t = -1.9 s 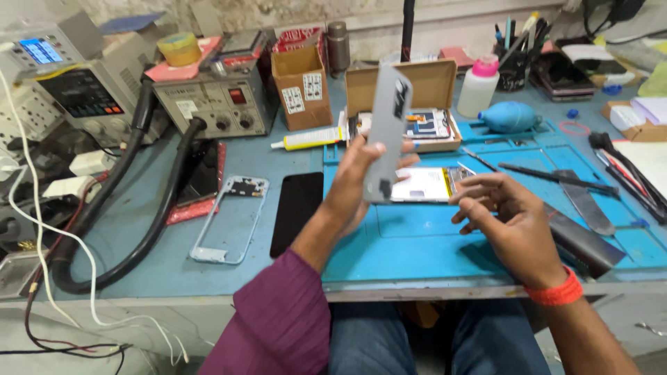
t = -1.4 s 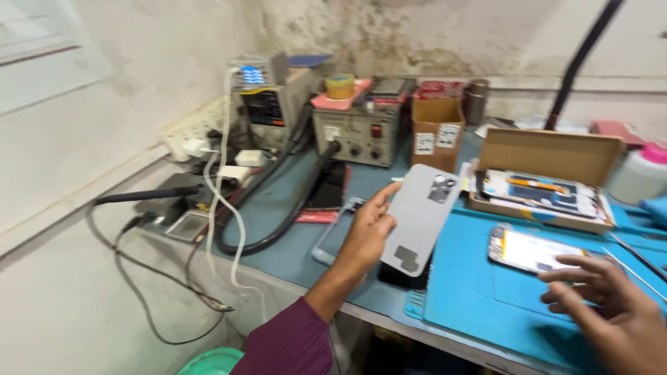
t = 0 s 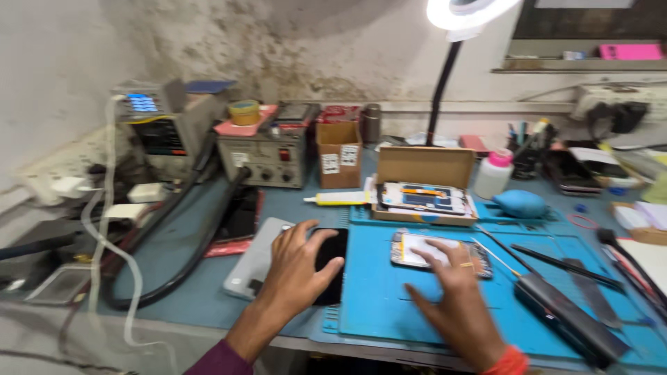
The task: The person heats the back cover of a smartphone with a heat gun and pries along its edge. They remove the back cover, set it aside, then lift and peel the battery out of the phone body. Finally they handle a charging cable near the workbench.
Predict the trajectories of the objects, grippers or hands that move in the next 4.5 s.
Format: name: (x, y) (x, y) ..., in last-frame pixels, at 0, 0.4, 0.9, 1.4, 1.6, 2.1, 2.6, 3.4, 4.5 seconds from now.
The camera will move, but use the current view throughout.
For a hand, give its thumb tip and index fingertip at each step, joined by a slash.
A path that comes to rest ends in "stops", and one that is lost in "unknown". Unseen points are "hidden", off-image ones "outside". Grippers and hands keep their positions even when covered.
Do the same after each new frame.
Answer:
opened phone body with battery: (439, 254) (446, 253) (445, 253) (440, 259) (440, 258) (437, 256) (452, 246) (454, 247) (433, 246)
dark grey electric tool with thin metal tip: (568, 318) (556, 296) (575, 273) (587, 280) (581, 277) (589, 287) stops
left hand: (340, 264)/(332, 233) (456, 266)/(456, 228) (451, 266)/(452, 215) (447, 277)/(451, 198) (445, 275)/(448, 196) (440, 243)/(445, 216) (462, 236)/(458, 209) (458, 240)/(456, 210) (418, 187)/(464, 207)
right hand: (409, 288)/(413, 249) (533, 297)/(534, 256) (542, 269)/(559, 244) (553, 266)/(572, 241) (548, 262)/(567, 238) (477, 247)/(491, 219) (490, 225)/(492, 218) (487, 224)/(493, 226) (454, 236)/(460, 220)

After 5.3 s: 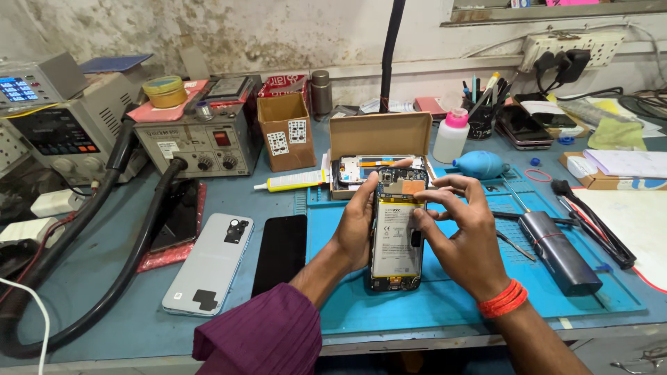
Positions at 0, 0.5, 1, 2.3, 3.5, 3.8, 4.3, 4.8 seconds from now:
opened phone body with battery: (398, 229) (401, 230) (400, 231) (401, 232) (412, 228) (415, 215) (414, 233) (407, 257)
left hand: (373, 173)/(411, 162) (377, 174)/(411, 161) (377, 174)/(412, 162) (380, 176)/(415, 164) (393, 177)/(413, 162) (394, 174)/(405, 159) (386, 169)/(403, 174) (380, 229)/(394, 217)
right hand: (417, 213)/(417, 195) (422, 217)/(413, 199) (422, 219)/(413, 200) (414, 226)/(411, 206) (399, 265)/(426, 195) (413, 261)/(425, 186) (431, 276)/(428, 217) (434, 295)/(420, 234)

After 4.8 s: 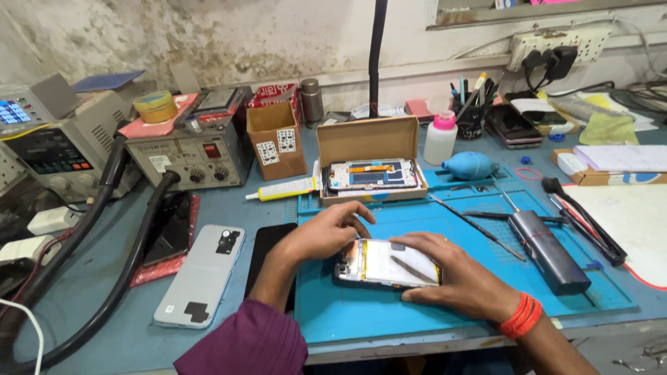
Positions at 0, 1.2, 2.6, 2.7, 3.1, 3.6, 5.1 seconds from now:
phone display assembly with orange flex cable: (371, 175) (371, 175) (361, 172) (361, 172) (357, 174) (366, 177) (406, 221)
left hand: (356, 237)/(371, 224) (349, 271)/(363, 239) (335, 207)/(331, 194) (335, 207)/(331, 195) (323, 202)/(320, 192) (290, 184)/(273, 162) (372, 243)/(382, 235)
right hand: (407, 302)/(392, 242) (394, 312)/(378, 249) (372, 194)/(376, 151) (373, 197)/(375, 150) (379, 199)/(369, 146) (380, 158)/(372, 143) (376, 260)/(374, 167)

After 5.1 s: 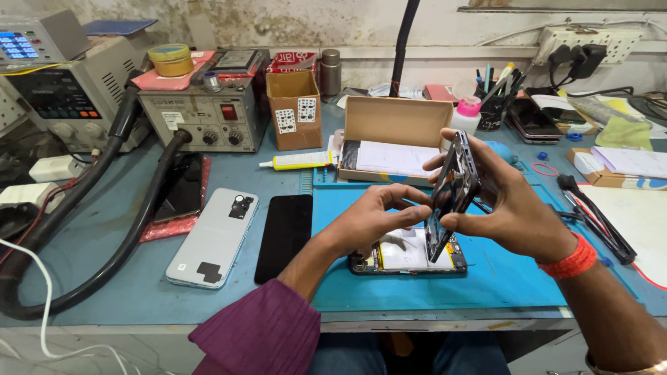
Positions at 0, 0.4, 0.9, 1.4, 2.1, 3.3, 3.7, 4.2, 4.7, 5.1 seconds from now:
phone display assembly with orange flex cable: (451, 195) (456, 200) (458, 239) (447, 247) (432, 254) (429, 252) (428, 254) (425, 255) (457, 246) (475, 242)
left hand: (426, 211)/(431, 206) (413, 208)/(415, 211) (393, 215)/(394, 216) (375, 229)/(378, 223) (346, 218)/(346, 210) (343, 219)/(346, 208) (340, 220)/(344, 208) (339, 220)/(343, 210) (358, 216)/(361, 205) (369, 214)/(370, 204)
right hand: (443, 224)/(445, 130) (445, 237)/(440, 135) (440, 275)/(412, 199) (418, 272)/(399, 225) (369, 250)/(361, 242) (367, 258)/(358, 254) (367, 262)/(353, 257) (367, 262)/(348, 258) (392, 258)/(384, 255) (399, 256)/(393, 251)

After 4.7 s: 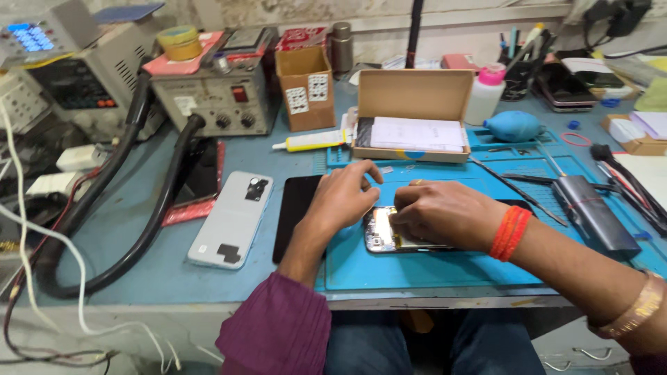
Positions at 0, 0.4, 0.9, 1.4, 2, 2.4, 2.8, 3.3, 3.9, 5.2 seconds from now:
phone display assembly with orange flex cable: (479, 220) (499, 215) (492, 217) (491, 217) (489, 219) (488, 224) (494, 224) (502, 224) (511, 225) (553, 234)
left hand: (373, 193)/(375, 181) (384, 190)/(385, 179) (380, 191)/(382, 180) (379, 191)/(381, 179) (378, 194)/(380, 181) (373, 195)/(378, 183) (379, 192)/(382, 179) (378, 193)/(382, 179) (391, 193)/(395, 183) (412, 219)/(419, 200)
right hand: (409, 233)/(400, 231) (416, 231)/(410, 227) (413, 234)/(406, 228) (412, 230)/(397, 223) (410, 236)/(398, 229) (405, 242)/(395, 233) (417, 231)/(400, 227) (424, 226)/(397, 225) (433, 237)/(405, 232) (508, 254)/(497, 220)

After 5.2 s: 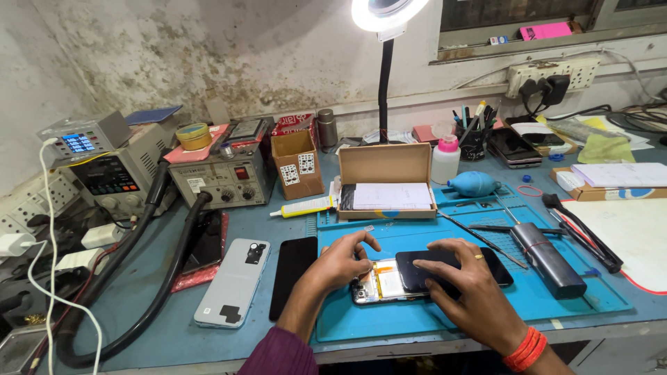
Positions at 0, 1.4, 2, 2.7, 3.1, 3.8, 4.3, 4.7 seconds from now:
phone display assembly with orange flex cable: (453, 270) (455, 276) (453, 280) (443, 280) stops
left hand: (368, 267)/(374, 252) (375, 283)/(377, 258) (372, 297)/(378, 260) (369, 297)/(375, 261) (369, 297)/(374, 262) (368, 301)/(374, 264) stops
right hand: (428, 287)/(416, 263) (428, 299)/(419, 272) (424, 309)/(414, 296) (406, 316)/(394, 308) (406, 317)/(400, 302) (394, 311)/(388, 266) (395, 311)/(392, 266) (393, 311)/(391, 274)

